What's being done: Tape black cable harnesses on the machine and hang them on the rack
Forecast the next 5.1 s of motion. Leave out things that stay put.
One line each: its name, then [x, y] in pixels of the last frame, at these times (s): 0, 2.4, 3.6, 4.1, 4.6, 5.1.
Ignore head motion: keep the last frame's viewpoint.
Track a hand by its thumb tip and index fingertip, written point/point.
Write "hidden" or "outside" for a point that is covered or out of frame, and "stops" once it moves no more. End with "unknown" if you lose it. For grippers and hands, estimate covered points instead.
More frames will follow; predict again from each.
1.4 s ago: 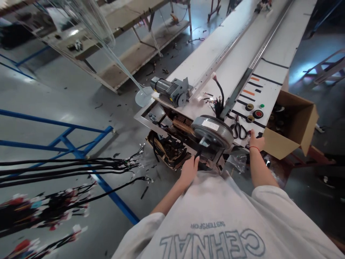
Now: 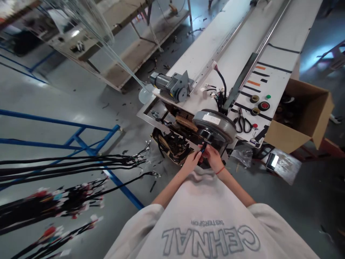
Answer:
black cable harness: [222, 105] [226, 99] [228, 101] [231, 99] [230, 101] [230, 101]
left hand: [202, 152]/[202, 160] [191, 164]/[193, 167] [198, 155]/[200, 163] [200, 147]/[202, 156] [202, 153]/[203, 152] [214, 146]/[223, 152]
right hand: [207, 147]/[202, 148] [254, 124]/[263, 129] [256, 124]/[264, 131] [256, 124]/[264, 132] [256, 124]/[263, 132] [254, 126]/[262, 131]

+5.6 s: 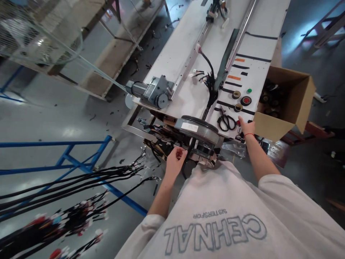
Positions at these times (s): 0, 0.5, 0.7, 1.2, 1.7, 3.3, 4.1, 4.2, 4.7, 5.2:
black cable harness: [209, 104] [210, 105] [209, 105] [209, 105] [209, 105] [212, 100] [214, 99] [215, 98] [215, 99] [216, 93]
left hand: [190, 152]/[188, 153] [181, 179]/[182, 183] [181, 175]/[183, 179] [185, 160]/[187, 163] [184, 156]/[188, 156] [180, 183]/[179, 182] [181, 178]/[182, 177] [183, 173]/[183, 170] [188, 157]/[190, 158] [186, 139]/[192, 144]

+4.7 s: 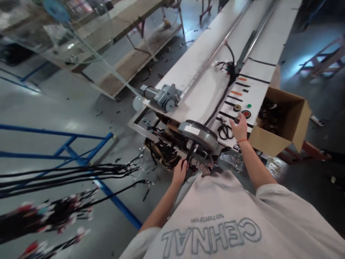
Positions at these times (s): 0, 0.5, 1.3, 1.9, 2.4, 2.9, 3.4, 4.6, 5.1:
black scissors: [224, 129] [224, 129] [217, 163] [228, 159] [223, 131] stops
left hand: [186, 160]/[187, 162] [186, 143]/[191, 148] [181, 142]/[178, 139] [182, 142]/[186, 148] [187, 139]/[191, 147] [202, 159]/[201, 160] [178, 144]/[179, 147] [176, 160]/[178, 165] [187, 163]/[187, 166]
right hand: [228, 119]/[234, 116] [190, 115]/[192, 119] [214, 160]/[211, 165] [227, 153]/[226, 169] [220, 133]/[222, 132] [192, 123]/[202, 132] [202, 128]/[204, 136] [240, 113]/[247, 107] [240, 111]/[247, 106]

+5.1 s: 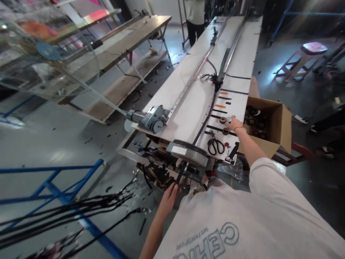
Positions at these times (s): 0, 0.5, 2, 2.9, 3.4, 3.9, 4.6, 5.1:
black cable harness: [205, 122] [200, 119] [202, 118] [202, 115] [203, 112] [205, 111] [206, 108] [206, 114]
left hand: [178, 184]/[180, 187] [169, 172]/[174, 174] [174, 194]/[174, 201] [176, 185]/[178, 192] [186, 176]/[184, 180] [169, 201]/[171, 204] [180, 176]/[183, 179] [180, 191]/[180, 189]
right hand: [227, 122]/[233, 116] [183, 168]/[181, 166] [228, 140]/[239, 141] [228, 141]/[239, 141] [228, 140]/[240, 142] stops

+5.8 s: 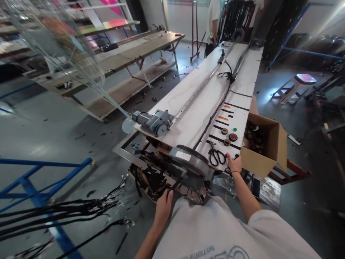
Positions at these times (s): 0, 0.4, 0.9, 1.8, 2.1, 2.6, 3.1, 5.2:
black cable harness: [210, 122] [213, 117] [209, 119] [210, 118] [209, 119] [209, 116] stops
left hand: [172, 191]/[173, 193] [180, 185]/[179, 191] [170, 192]/[177, 203] [177, 189]/[181, 197] [171, 203]/[170, 211] [176, 189]/[176, 197] [179, 206]/[177, 205] [170, 198]/[173, 200]

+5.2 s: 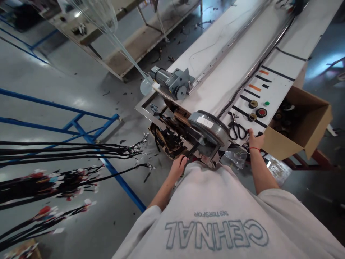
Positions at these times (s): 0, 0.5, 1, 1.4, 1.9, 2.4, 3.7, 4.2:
black cable harness: [246, 78] [250, 75] [249, 75] [246, 79] [244, 80] [242, 80] [251, 74] [256, 72]
left hand: [187, 158]/[188, 160] [194, 145]/[196, 151] [196, 142]/[183, 132] [219, 156]/[204, 138] [194, 158]/[192, 157] [189, 160]/[189, 164] [197, 145]/[198, 150] [196, 142]/[196, 147]

